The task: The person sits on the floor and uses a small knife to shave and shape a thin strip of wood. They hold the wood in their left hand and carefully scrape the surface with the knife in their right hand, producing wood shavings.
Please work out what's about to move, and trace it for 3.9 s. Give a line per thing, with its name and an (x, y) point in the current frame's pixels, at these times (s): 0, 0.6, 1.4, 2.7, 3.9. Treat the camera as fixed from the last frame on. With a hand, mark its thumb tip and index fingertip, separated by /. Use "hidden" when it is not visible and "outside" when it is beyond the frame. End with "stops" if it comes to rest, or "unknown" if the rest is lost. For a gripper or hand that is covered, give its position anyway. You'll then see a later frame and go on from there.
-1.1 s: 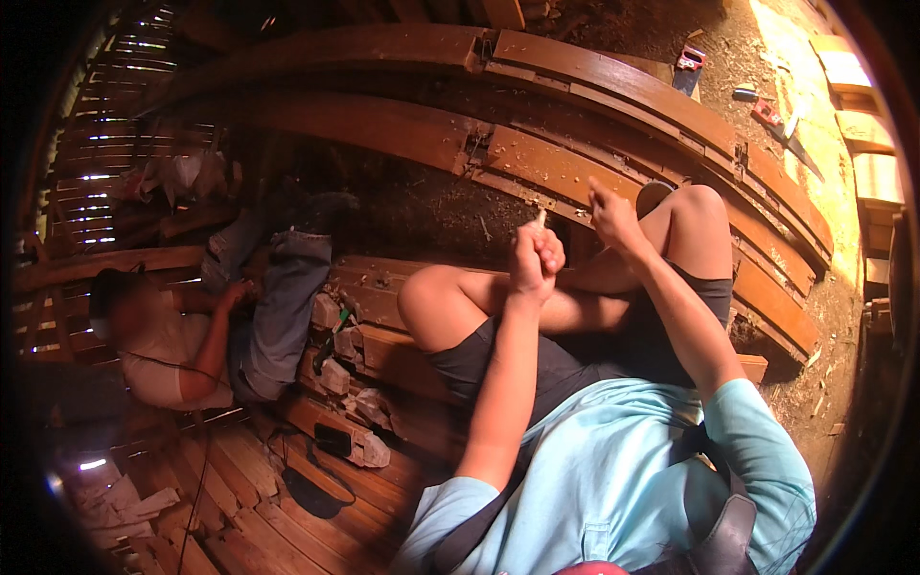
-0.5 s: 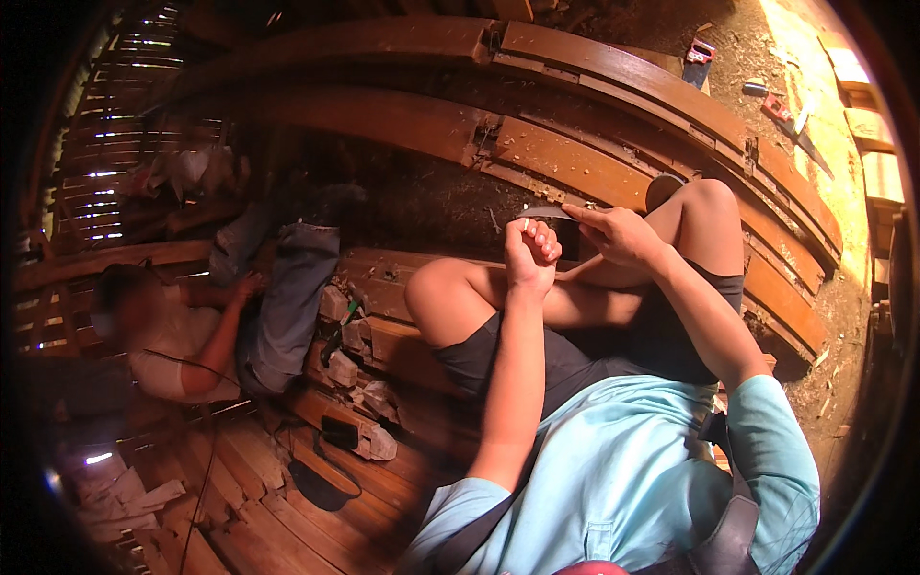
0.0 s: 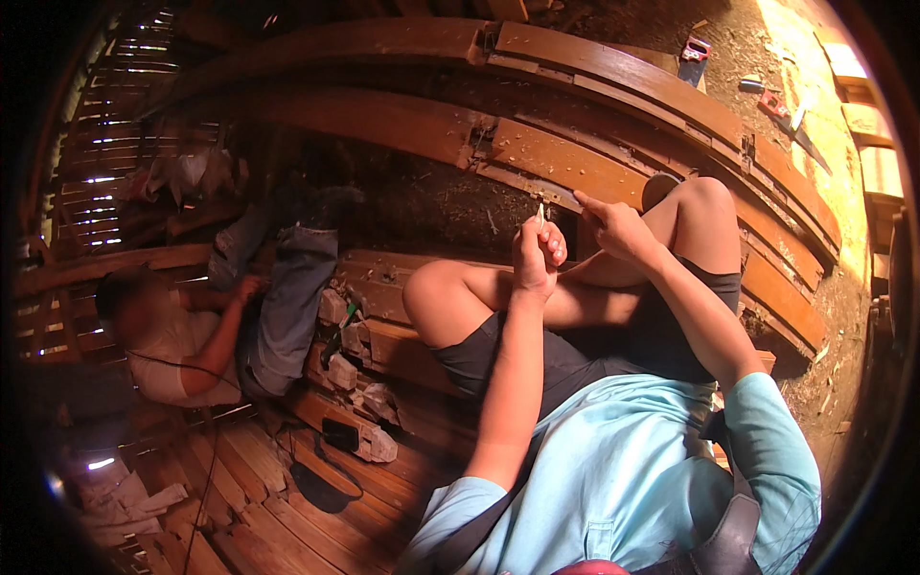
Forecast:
small knife: (562, 204) (546, 205) (547, 207) (546, 210) (593, 160)
thin pale wood strip: (540, 214) (511, 216) (513, 211) (516, 210) (587, 230)
left hand: (535, 216)/(541, 237) (507, 216)/(516, 234) (510, 215)/(520, 222) (518, 216)/(521, 229) (587, 237)/(587, 251)
right hand: (589, 217)/(576, 195) (587, 224)/(571, 202) (588, 224)/(571, 199) (588, 227)/(572, 205) (597, 174)/(586, 174)

